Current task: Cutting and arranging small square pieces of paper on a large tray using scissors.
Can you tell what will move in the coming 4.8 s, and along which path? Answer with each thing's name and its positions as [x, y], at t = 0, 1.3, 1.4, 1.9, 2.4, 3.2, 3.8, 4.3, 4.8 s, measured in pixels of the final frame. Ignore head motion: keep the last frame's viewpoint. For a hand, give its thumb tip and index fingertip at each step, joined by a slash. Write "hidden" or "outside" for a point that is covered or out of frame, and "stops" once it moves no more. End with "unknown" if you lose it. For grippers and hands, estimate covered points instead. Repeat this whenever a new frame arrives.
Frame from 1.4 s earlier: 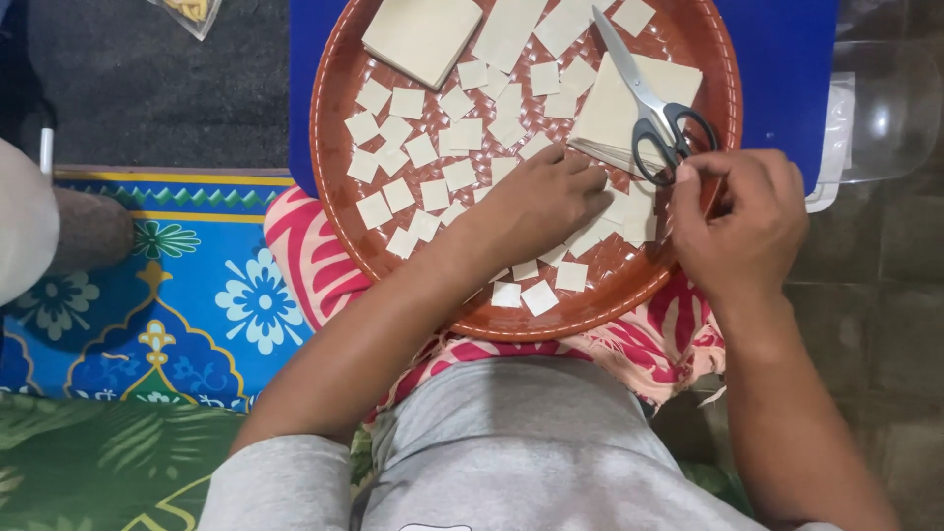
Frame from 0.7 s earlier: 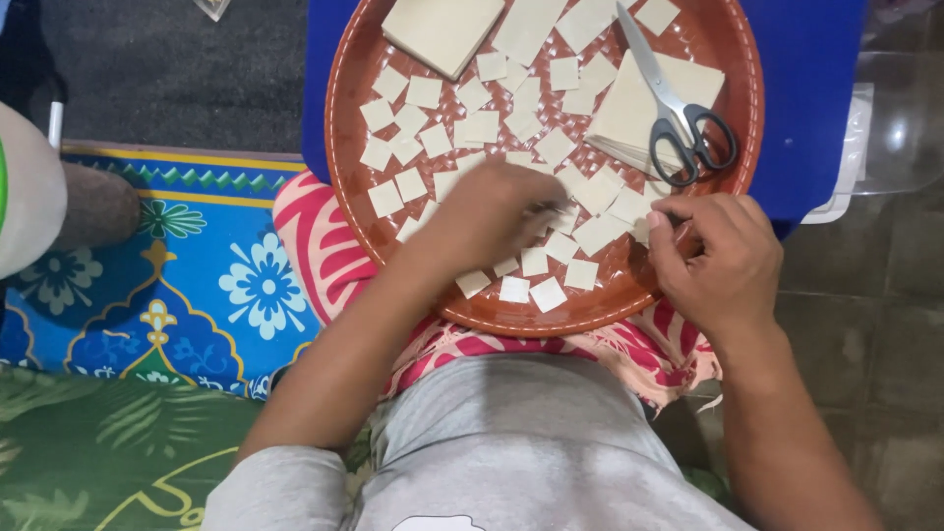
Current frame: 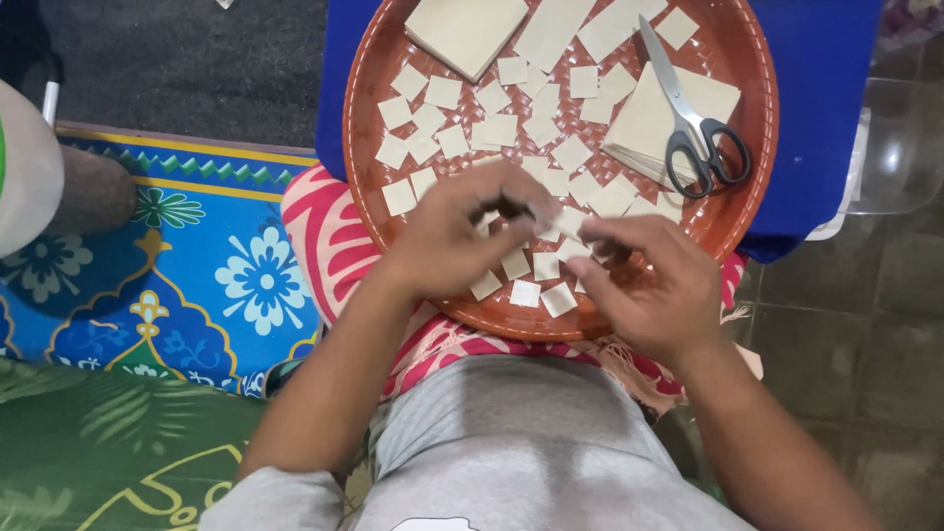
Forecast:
small cream paper square: [571, 223] [632, 320] [633, 321] [633, 315] [632, 315] [623, 308] [596, 133] outside outside
left hand: [541, 227]/[552, 215] [622, 325]/[617, 300] [619, 323]/[619, 302] [617, 319]/[626, 308] [613, 319]/[621, 307] [614, 312]/[611, 293] [502, 239]/[504, 198] [492, 232]/[486, 185] [528, 244]/[527, 217]
right hand: [574, 257]/[585, 227] [622, 321]/[639, 311] [622, 318]/[638, 307] [625, 316]/[640, 305] [626, 317]/[638, 307] [620, 321]/[619, 298] [590, 146]/[594, 144] [593, 80]/[585, 68] [658, 242]/[667, 218]

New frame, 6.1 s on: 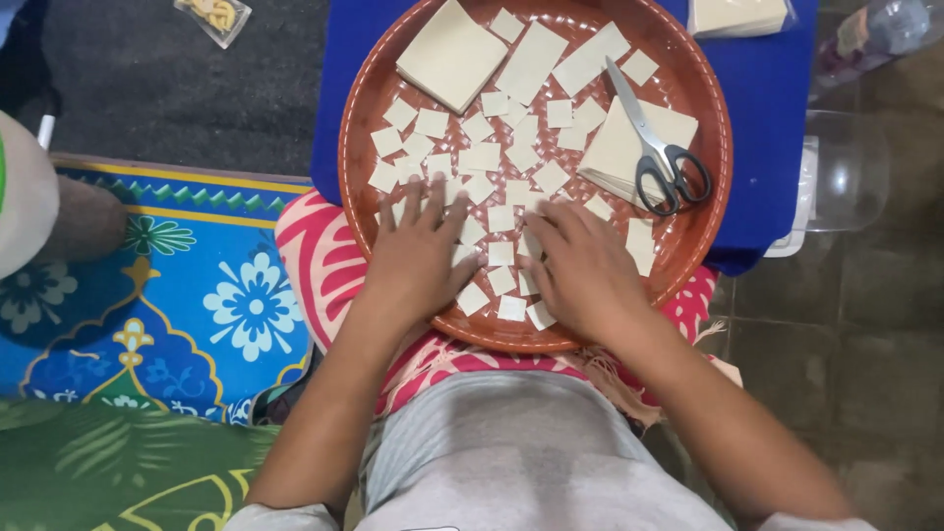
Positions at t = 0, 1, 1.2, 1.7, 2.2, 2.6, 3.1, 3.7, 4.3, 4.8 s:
small cream paper square: hidden [587, 213] [590, 214] [593, 226] [576, 242] [597, 236] [608, 248] [608, 254] [544, 220] [528, 216]
small whitish paper square: hidden hidden hidden hidden hidden hidden hidden [621, 249] [612, 216] [587, 225]
left hand: [479, 259]/[463, 200] [552, 259]/[556, 218] [551, 256]/[557, 217] [586, 251]/[595, 203] [586, 252]/[560, 233] [601, 252]/[598, 238] [608, 273]/[610, 243] [596, 264]/[602, 242] [533, 228]/[522, 211] [516, 226]/[501, 212]
right hand: [527, 260]/[529, 222] [591, 238]/[596, 211] [594, 232]/[596, 201] [595, 249]/[594, 207] [600, 268]/[575, 245] [603, 258]/[602, 229] [619, 255]/[620, 241] [616, 256]/[618, 250] [635, 214]/[631, 208] [601, 224]/[598, 213]

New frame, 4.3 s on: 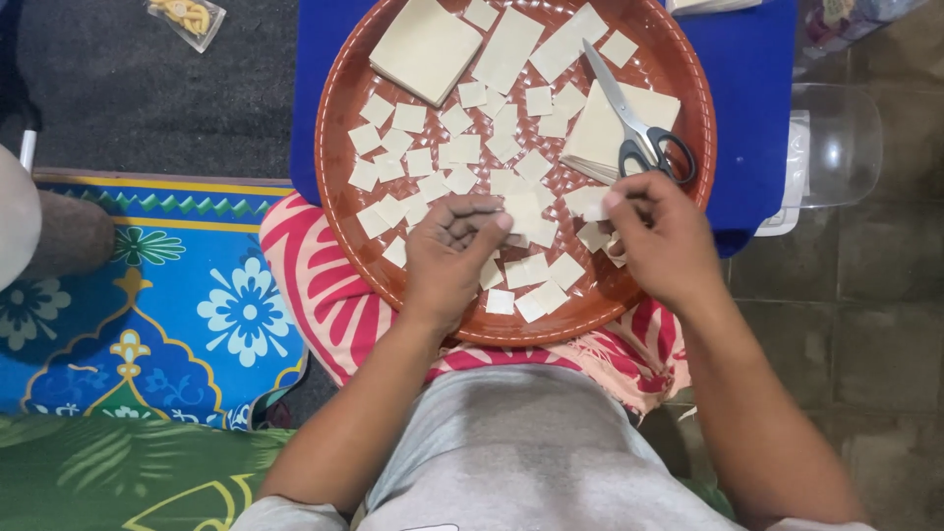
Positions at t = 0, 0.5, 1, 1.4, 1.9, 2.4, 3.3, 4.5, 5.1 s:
small cream paper square: [521, 211] [505, 208] [512, 213] [543, 222] [563, 221] [586, 222] [516, 210] [414, 206] hidden
small whitish paper square: [588, 204] [571, 214] [568, 219] [575, 221] [572, 225] [597, 222] [567, 219] stops
left hand: [510, 219]/[499, 203] [492, 218]/[478, 205] [495, 220]/[481, 208] [537, 222]/[522, 209] [567, 223]/[558, 205] [587, 232]/[583, 212] [506, 215]/[505, 190] [408, 216]/[406, 199] [399, 219]/[397, 210]
right hand: [613, 199]/[610, 194] [581, 212]/[578, 201] [582, 220]/[580, 194] [593, 225]/[590, 205] [571, 247]/[582, 218] [593, 243]/[604, 216] [655, 241]/[652, 225] [657, 231]/[655, 227] [629, 243]/[640, 252]

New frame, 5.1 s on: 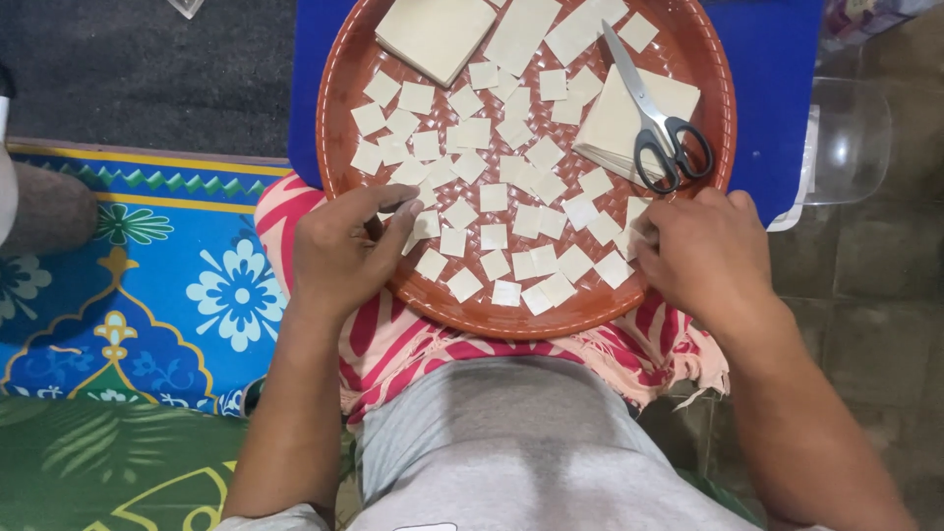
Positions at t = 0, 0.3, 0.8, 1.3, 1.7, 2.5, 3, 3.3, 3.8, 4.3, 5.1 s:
left hand: [413, 207]/[410, 197] [422, 215]/[426, 198] [426, 223]/[425, 211] [423, 225]/[425, 211] [428, 225]/[425, 217] [449, 230]/[449, 216] [473, 241]/[474, 232] [555, 275]/[557, 267] [578, 264]/[587, 222] [543, 257]/[529, 181] [480, 79]/[453, 70]
right hand: [645, 238]/[655, 247] [621, 210]/[624, 197] [573, 162]/[573, 142] [600, 190]/[607, 170] [650, 234]/[652, 217] [640, 241]/[646, 225] [642, 231]/[640, 217] [644, 232]/[654, 227] [647, 233]/[660, 213] [600, 235]/[604, 218] [667, 169]/[681, 154]

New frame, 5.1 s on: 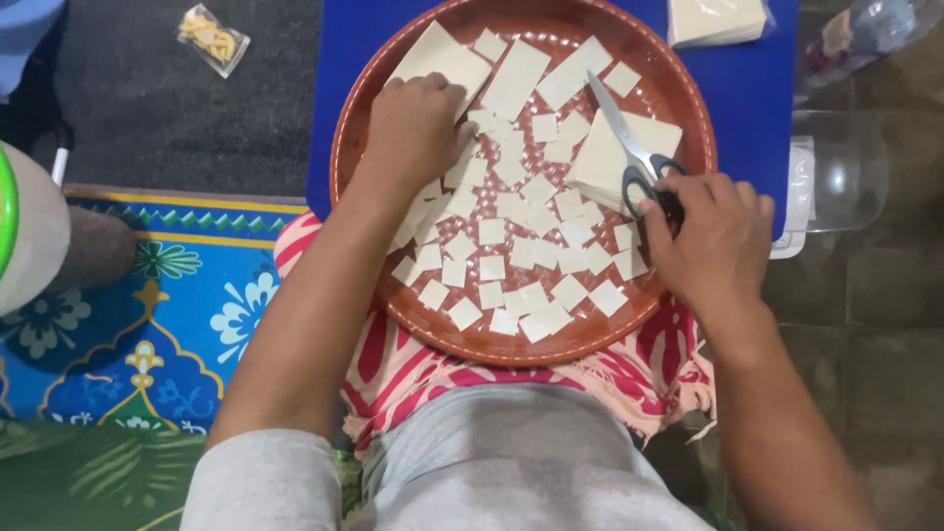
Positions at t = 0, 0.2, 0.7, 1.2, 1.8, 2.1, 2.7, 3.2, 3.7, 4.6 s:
large cream square sheet: [440, 71] [438, 70] [441, 70] [449, 127] [564, 344] [576, 375] [573, 382] [589, 392] stops
left hand: [475, 125]/[451, 118] [442, 113]/[437, 123] [445, 105]/[442, 114] [397, 99]/[429, 84] [545, 363]/[549, 348] [558, 386]/[572, 373] [575, 389]/[550, 343] [570, 361]/[558, 335] [572, 363]/[563, 339] [573, 370]/[558, 344]
right hand: [650, 202]/[664, 188] [650, 202]/[666, 185] [652, 199]/[666, 183] [642, 197]/[668, 170] [581, 345]/[591, 330] [590, 387]/[599, 371] [584, 386]/[604, 372] [583, 393]/[613, 391] [587, 397]/[612, 390] [589, 402]/[609, 395]

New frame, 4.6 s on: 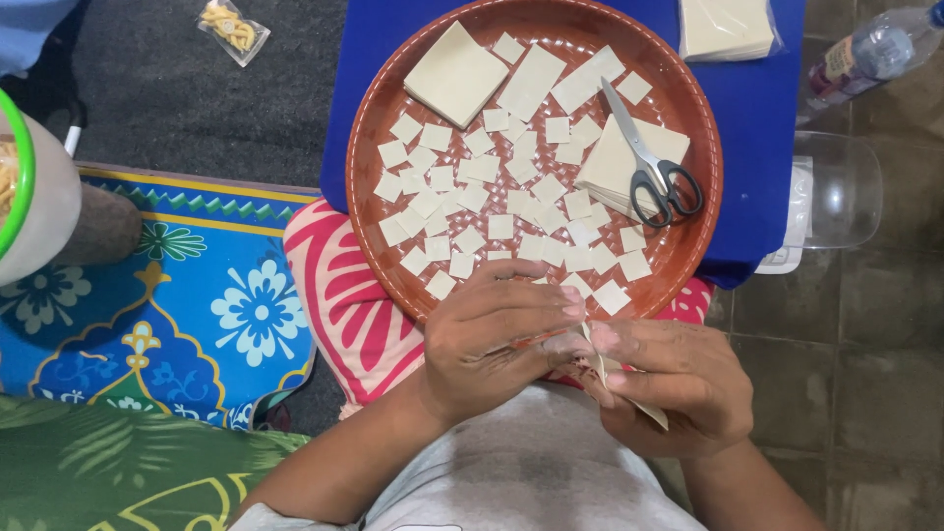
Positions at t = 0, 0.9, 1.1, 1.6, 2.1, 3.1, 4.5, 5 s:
large cream square sheet: [603, 369] [601, 365] [601, 365] [590, 315] [583, 287] [562, 304] [550, 277] [564, 288]
left hand: [586, 349]/[573, 323] [587, 349]/[567, 326] [581, 348]/[564, 325] [577, 299]/[570, 297] [559, 277]/[564, 277] [497, 247]/[585, 234] [493, 231]/[578, 238] [540, 253]/[582, 247]
right hand: [597, 386]/[618, 379] [598, 379]/[617, 375] [598, 383]/[617, 373] [629, 285]/[632, 271] [607, 265]/[604, 264] [526, 303]/[534, 260] [512, 312]/[523, 247] [526, 321]/[538, 251]

